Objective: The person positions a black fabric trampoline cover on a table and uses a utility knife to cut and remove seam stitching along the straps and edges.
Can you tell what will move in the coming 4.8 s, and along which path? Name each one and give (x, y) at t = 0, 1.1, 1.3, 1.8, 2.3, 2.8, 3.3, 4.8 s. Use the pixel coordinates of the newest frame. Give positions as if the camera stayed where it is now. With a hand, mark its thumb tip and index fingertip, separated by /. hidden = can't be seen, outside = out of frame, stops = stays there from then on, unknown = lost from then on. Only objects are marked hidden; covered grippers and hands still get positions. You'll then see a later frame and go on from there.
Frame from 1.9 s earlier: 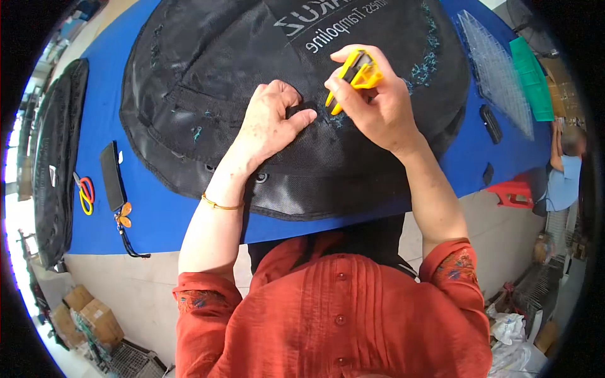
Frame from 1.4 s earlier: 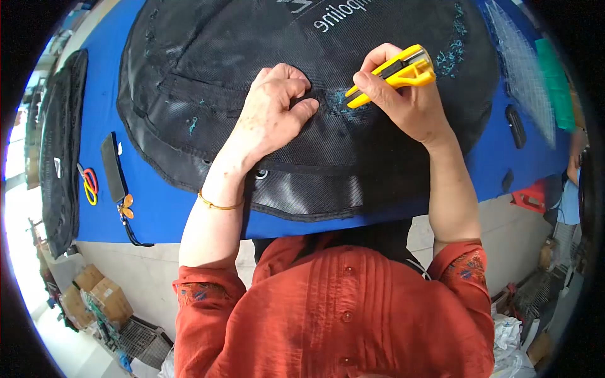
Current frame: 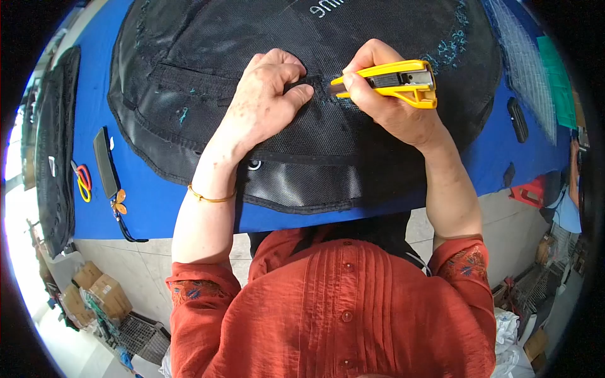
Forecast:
left hand: (308, 90)/(288, 88) (310, 90)/(296, 82) (312, 92)/(302, 84) (309, 90)/(293, 88) (309, 89)/(296, 84) (309, 89)/(296, 84) (310, 89)/(297, 82) (313, 94)/(303, 79)

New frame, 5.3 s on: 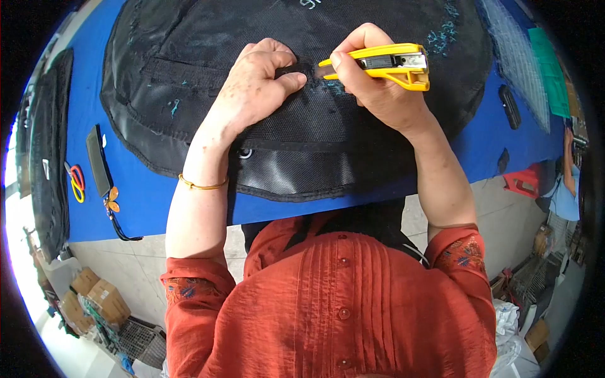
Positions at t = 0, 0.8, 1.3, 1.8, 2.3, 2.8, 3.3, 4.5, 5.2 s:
yellow utility knife: (378, 64) (372, 78) (374, 75) (377, 68) (378, 72) (381, 55) (380, 52) (370, 77) (383, 61)

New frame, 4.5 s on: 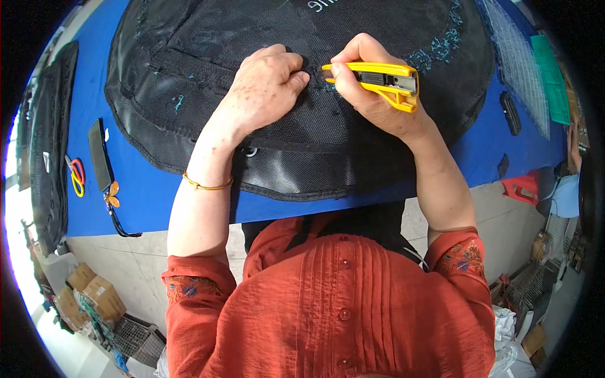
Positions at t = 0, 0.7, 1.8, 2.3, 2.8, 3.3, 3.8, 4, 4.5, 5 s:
yellow utility knife: (375, 80) (388, 65) (402, 40) (401, 40) (409, 41) (411, 41) (408, 40) (409, 41) (405, 42) (402, 43)
left hand: (307, 74)/(291, 75) (306, 76)/(293, 73) (290, 65)/(261, 76) (260, 47)/(235, 66) (258, 51)/(236, 69) (253, 50)/(235, 62) (406, 339)/(429, 327) outside outside outside
right hand: (332, 73)/(346, 69) (346, 71)/(355, 71) (381, 31)/(375, 44) (379, 32)/(371, 42) (388, 28)/(383, 39) (392, 25)/(383, 34) (390, 27)/(383, 38) (389, 27)/(384, 39) (381, 28)/(380, 39) (380, 28)/(378, 39)

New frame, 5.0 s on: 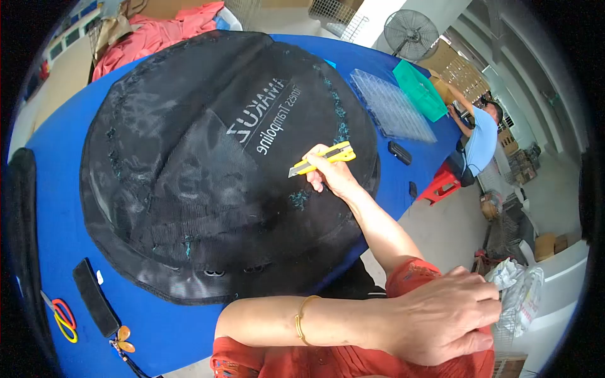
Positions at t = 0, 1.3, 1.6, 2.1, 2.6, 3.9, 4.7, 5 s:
left hand: (481, 345)/(480, 324) (492, 353)/(496, 323) (477, 347)/(470, 321) (486, 343)/(475, 314) (485, 332)/(471, 309) (461, 345)/(447, 325) (507, 337)/(493, 308) (511, 328)/(494, 300)

